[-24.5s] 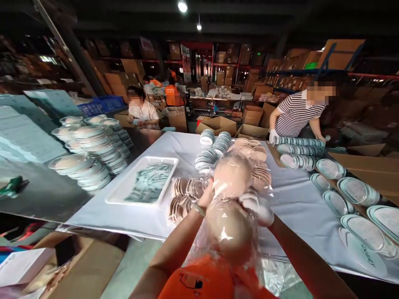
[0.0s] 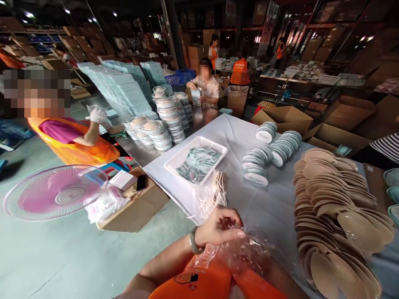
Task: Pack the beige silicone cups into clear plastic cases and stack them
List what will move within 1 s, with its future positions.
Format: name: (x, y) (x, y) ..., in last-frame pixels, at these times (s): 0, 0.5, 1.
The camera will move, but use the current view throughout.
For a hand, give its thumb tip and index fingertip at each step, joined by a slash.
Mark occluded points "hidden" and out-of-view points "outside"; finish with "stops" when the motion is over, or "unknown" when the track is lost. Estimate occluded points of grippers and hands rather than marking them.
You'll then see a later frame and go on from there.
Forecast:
bunch of clear plastic bags: (243, 252) (225, 241) (225, 241)
left hand: (245, 234)/(236, 229) (239, 192)/(241, 200) (279, 229)/(276, 226)

